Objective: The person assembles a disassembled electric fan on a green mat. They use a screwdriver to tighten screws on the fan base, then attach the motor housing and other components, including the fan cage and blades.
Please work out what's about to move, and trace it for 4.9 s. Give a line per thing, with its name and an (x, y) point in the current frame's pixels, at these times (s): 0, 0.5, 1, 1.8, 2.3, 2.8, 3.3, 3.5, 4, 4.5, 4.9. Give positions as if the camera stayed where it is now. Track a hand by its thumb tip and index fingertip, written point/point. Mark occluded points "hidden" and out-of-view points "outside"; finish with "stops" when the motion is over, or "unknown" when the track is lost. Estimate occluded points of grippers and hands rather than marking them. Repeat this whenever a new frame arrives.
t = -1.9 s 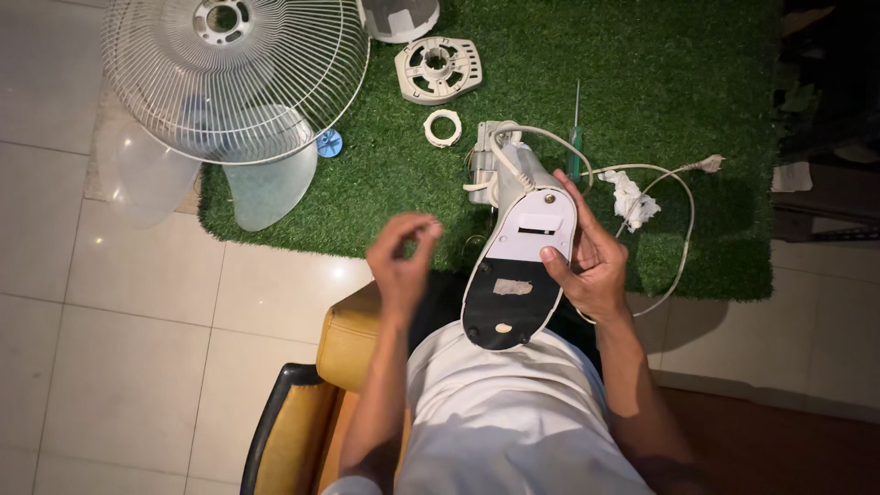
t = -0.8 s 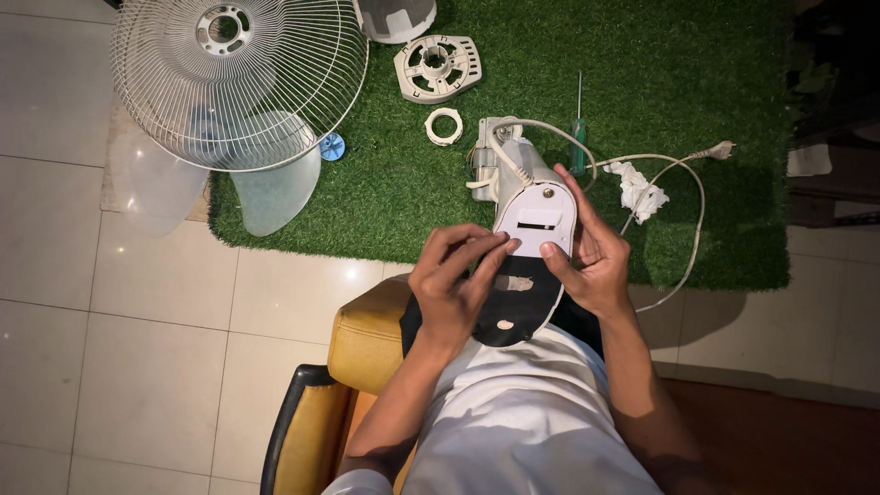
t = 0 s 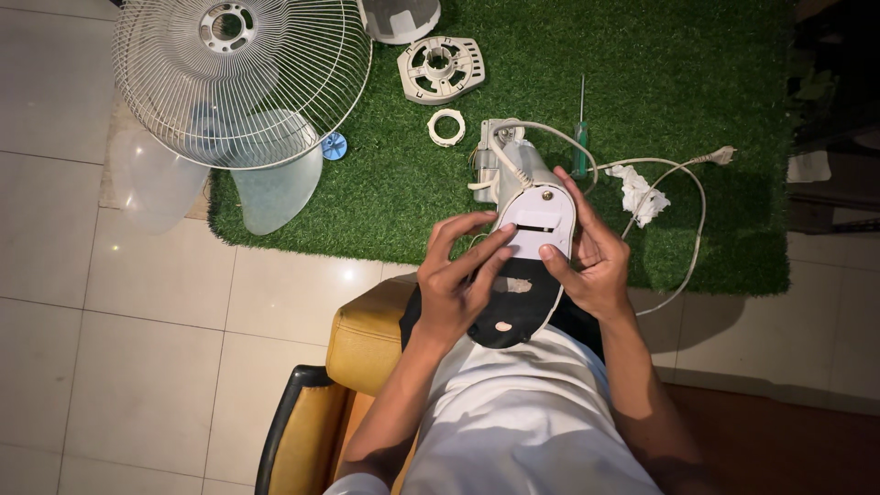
white fan base with motor and cord: (525, 243) (523, 244) (524, 245) (518, 246) (520, 246) (514, 245) (523, 223) (532, 222) (536, 222) stops
small metal screw: (509, 231) (505, 235) (507, 237) (500, 241) (501, 242) (492, 240) (499, 234) (508, 233) stops
left hand: (508, 250)/(511, 226) (507, 247)/(501, 232) (508, 248)/(506, 233) (409, 170)/(405, 161) (369, 142)/(362, 130) (360, 134)/(340, 125) (523, 267)/(511, 256) (534, 264)/(525, 256) (537, 267)/(532, 256) (556, 263)/(554, 240) (555, 259)/(552, 229)
right hand: (542, 245)/(567, 179) (542, 245)/(567, 179) (542, 245)/(565, 180) (540, 247)/(564, 181) (544, 250)/(568, 184) (533, 255)/(560, 218) (537, 249)/(555, 241) (544, 253)/(549, 250) (541, 261)/(551, 263) (585, 250)/(597, 247) (584, 249)/(592, 243)

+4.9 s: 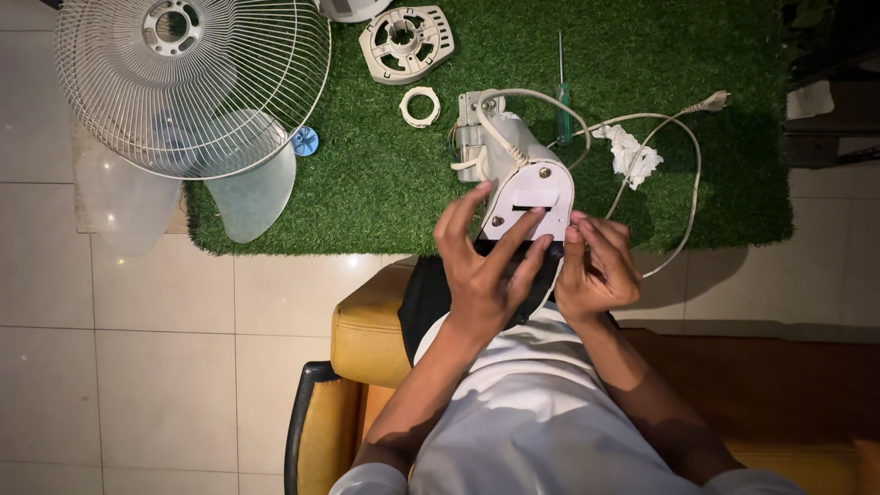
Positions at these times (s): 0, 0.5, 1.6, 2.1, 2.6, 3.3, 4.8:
small metal screw: hidden hidden (570, 220) (579, 220) (564, 219) (564, 217) (585, 207)
left hand: (542, 241)/(535, 213) (544, 240)/(542, 202) (549, 239)/(538, 197) (554, 236)/(533, 183) (549, 236)/(526, 179) (552, 236)/(531, 183) (555, 237)/(532, 183)
right hand: (574, 225)/(581, 219) (562, 223)/(571, 222) (573, 224)/(583, 214) (582, 222)/(592, 210) (568, 225)/(575, 214) (563, 225)/(576, 215) (588, 213)/(595, 203)

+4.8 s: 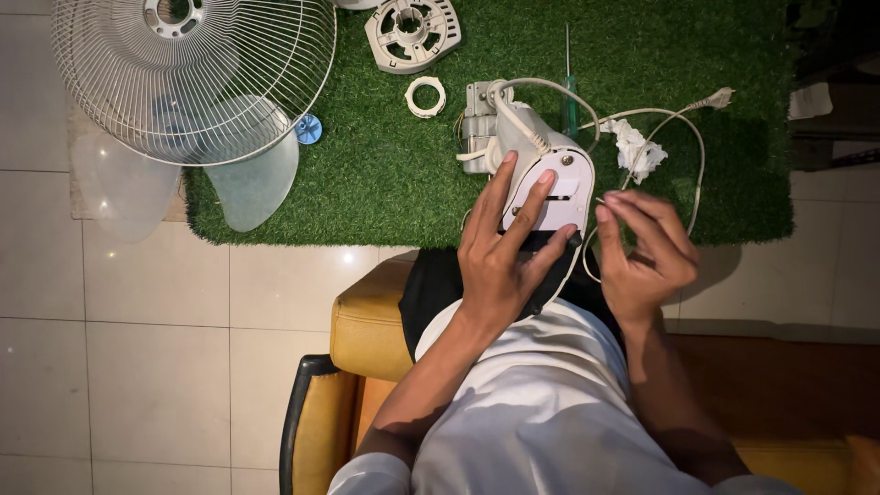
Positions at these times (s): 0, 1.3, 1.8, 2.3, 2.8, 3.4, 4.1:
small metal screw: (600, 201) hidden (584, 215) (587, 211) hidden hidden hidden
right hand: (602, 207)/(610, 197) (583, 219)/(592, 208) (577, 221)/(598, 217) (584, 216)/(599, 205) (582, 223)/(592, 209) (581, 221)/(596, 208) (577, 227)/(588, 207)

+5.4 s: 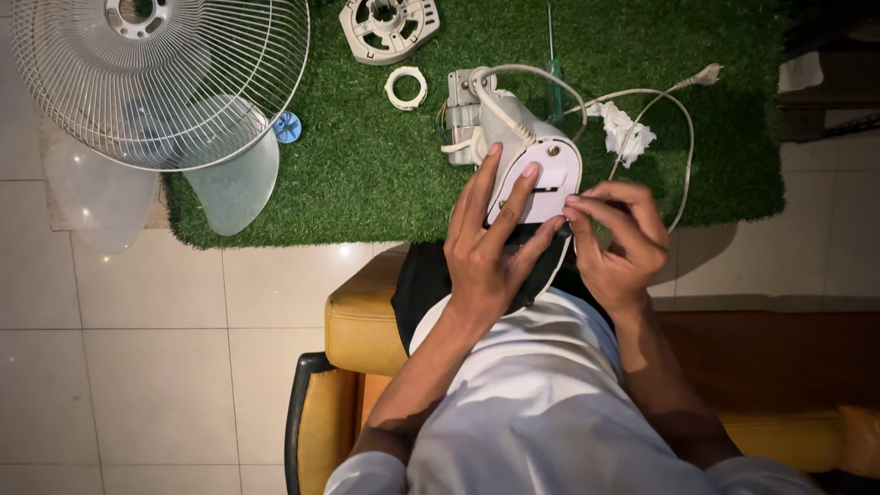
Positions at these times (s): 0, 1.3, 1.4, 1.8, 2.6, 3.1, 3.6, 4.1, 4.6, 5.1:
white fan base with motor and cord: (529, 186) (535, 186) (535, 186) (534, 180) (545, 185) (545, 189) (531, 203) (514, 212) (509, 207) (515, 202)
green-handled screwdriver: (554, 70) (554, 70) (554, 70) (554, 70) (554, 70) (554, 70) (554, 70) (557, 80) (601, 93) (748, 249)
small metal screw: hidden hidden hidden hidden hidden hidden (567, 215) (550, 214) (546, 205) (556, 207)
small metal screw: (553, 150) (557, 153) (557, 153) (565, 147) (575, 154) (576, 156) (551, 159) (524, 161) (515, 155) (530, 157)
left hand: (555, 221)/(533, 168) (557, 223)/(539, 170) (556, 224)/(538, 171) (558, 219)/(546, 166) (565, 226)/(555, 168) (567, 229)/(558, 174) (553, 231)/(533, 177) (537, 227)/(510, 178) (534, 224)/(500, 174) (539, 222)/(513, 172)
right hand: (566, 206)/(576, 197) (569, 205)/(583, 201) (567, 203)/(580, 198) (565, 198)/(578, 200) (573, 216)/(589, 226) (577, 223)/(590, 228) (614, 171)/(597, 200) (559, 123)/(576, 105) (617, 106)/(618, 109) (826, 299)/(835, 245)

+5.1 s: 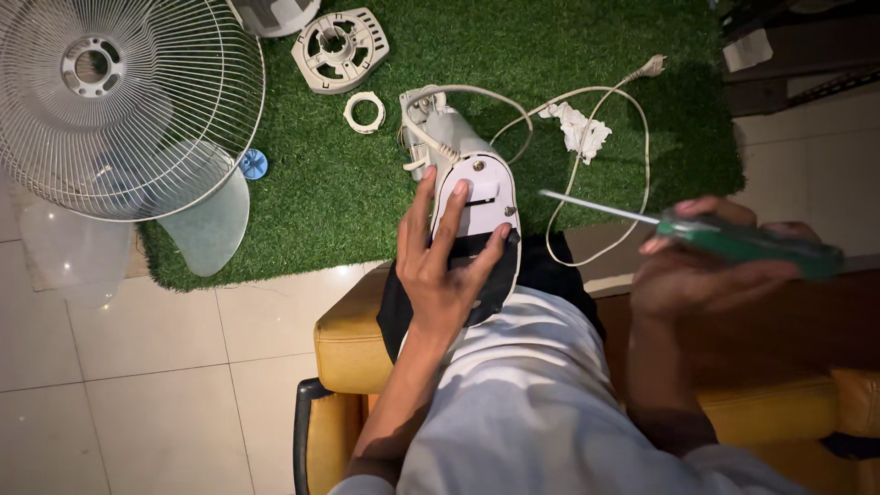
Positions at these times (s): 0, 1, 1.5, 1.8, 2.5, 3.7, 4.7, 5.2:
white fan base with motor and cord: (470, 210) (470, 209) (471, 210) (470, 204) (464, 187) (487, 165) stops
green-handled screwdriver: (694, 231) (654, 266) (612, 269) (600, 272) (522, 269) (671, 204) (692, 176) (685, 196)
small metal screw: (510, 210) (511, 210) (512, 211) (513, 207) (509, 200) (538, 181) (543, 182) (542, 187)
small metal screw: (478, 165) (482, 164) (482, 166) (480, 162) (455, 157) (542, 126) stops
left hand: (499, 227)/(461, 182) (503, 226)/(465, 182) (505, 228)/(467, 184) (504, 224)/(466, 179) (504, 219)/(466, 173) (527, 205)/(513, 153) (530, 206)/(504, 152) (534, 206)/(511, 150)
right hand: (780, 269)/(784, 215) (697, 308)/(780, 283) (623, 308)/(692, 304) (592, 230)/(598, 219) (573, 339)/(565, 233) (748, 274)/(790, 244) (759, 224)/(767, 207) (722, 252)/(724, 206)

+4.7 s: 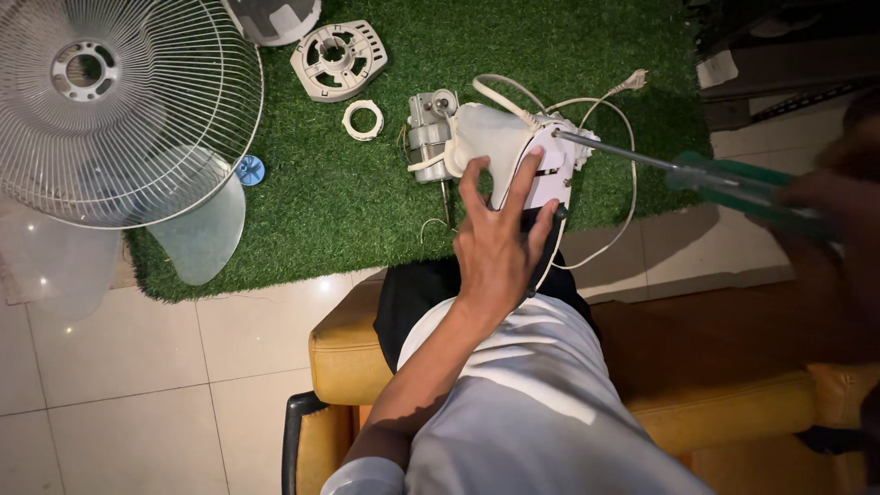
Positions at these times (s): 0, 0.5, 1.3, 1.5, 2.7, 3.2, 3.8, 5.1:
white fan base with motor and cord: (516, 168) (517, 170) (518, 166) (522, 165) (517, 166) (517, 168) (520, 178) (526, 202)
green-handled screwdriver: (708, 177) (711, 194) (703, 188) (698, 171) (716, 187) (696, 198) (750, 221) (698, 305)
small metal screw: (568, 183) (568, 187) (568, 182) (573, 181) (569, 183) (571, 187) (572, 193) (570, 207)
small metal screw: (555, 133) (561, 135) (560, 130) (564, 128) (564, 135) (567, 138) (560, 140) (547, 159)
left hand: (552, 207)/(533, 153) (556, 207)/(540, 151) (557, 204)/(541, 148) (559, 207)/(542, 146) (556, 210)/(539, 154) (559, 212)/(545, 157) (556, 218)/(539, 159) (551, 227)/(477, 172)
right hand: (762, 224)/(770, 208) (733, 249)/(733, 207) (727, 239)/(749, 183) (767, 216)/(766, 174) (731, 226)/(784, 178) (731, 249)/(755, 214) (769, 258)/(800, 238) (739, 344)/(750, 306)

